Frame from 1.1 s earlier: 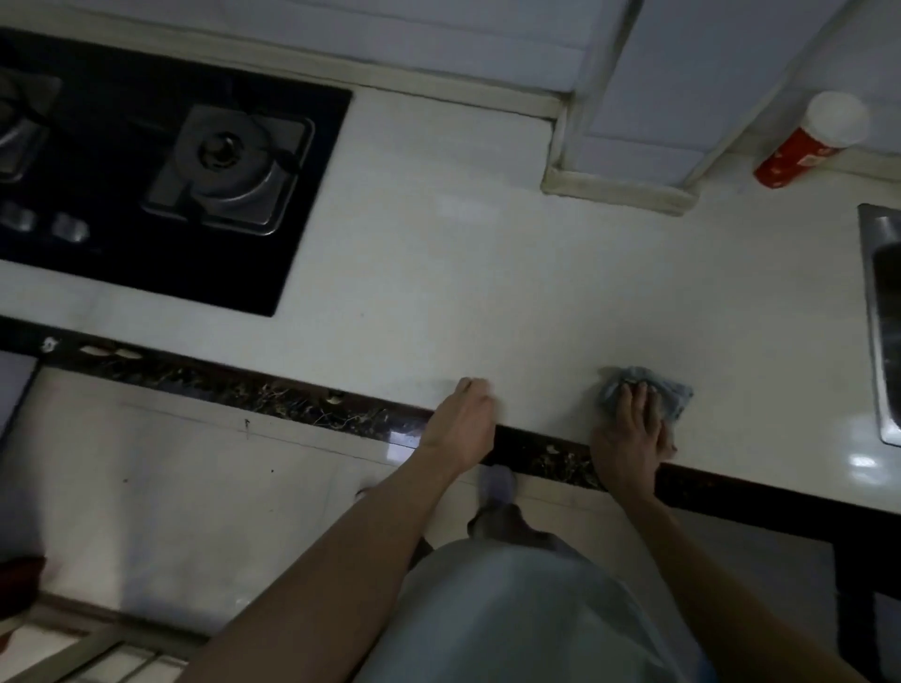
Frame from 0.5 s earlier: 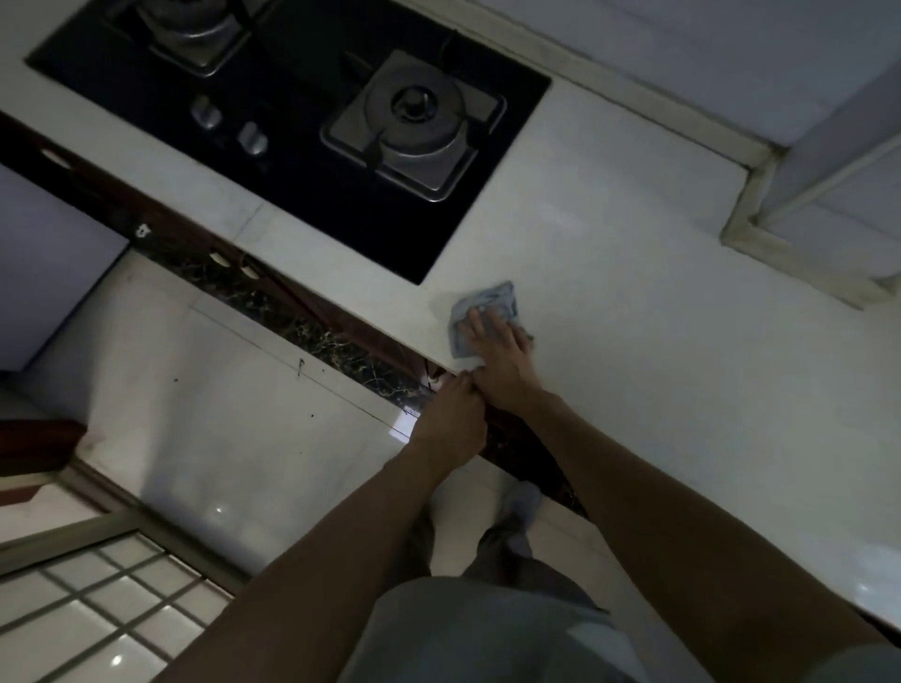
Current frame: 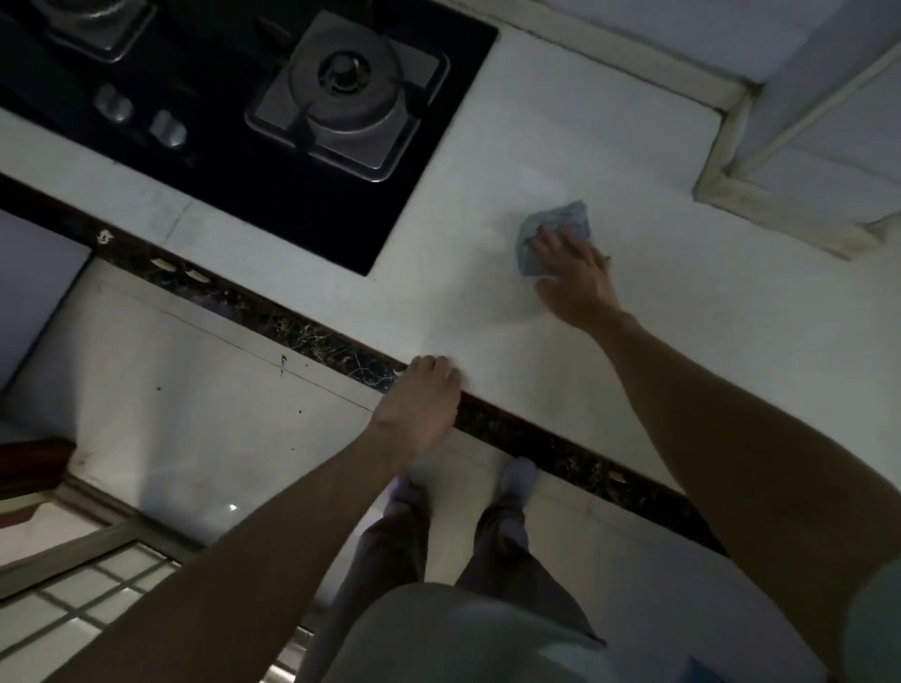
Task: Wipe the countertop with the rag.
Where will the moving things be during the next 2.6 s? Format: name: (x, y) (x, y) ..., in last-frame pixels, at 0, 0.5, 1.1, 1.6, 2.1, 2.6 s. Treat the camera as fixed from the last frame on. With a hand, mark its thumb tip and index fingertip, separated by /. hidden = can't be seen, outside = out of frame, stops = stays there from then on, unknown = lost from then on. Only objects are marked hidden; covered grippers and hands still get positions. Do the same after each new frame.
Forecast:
blue-gray rag: (553, 237) outside (693, 275) (851, 389) (832, 396) (851, 447)
left hand: (444, 394)/(447, 378) (656, 459)/(670, 435) (679, 476)/(687, 439) (673, 474)/(689, 440) (679, 472)/(684, 437) (676, 471)/(680, 445)
right hand: (541, 283)/(537, 241) (863, 462)/outside (652, 306)/(662, 266) (846, 419)/(823, 395) (786, 401)/(823, 373) (868, 470)/(822, 454)

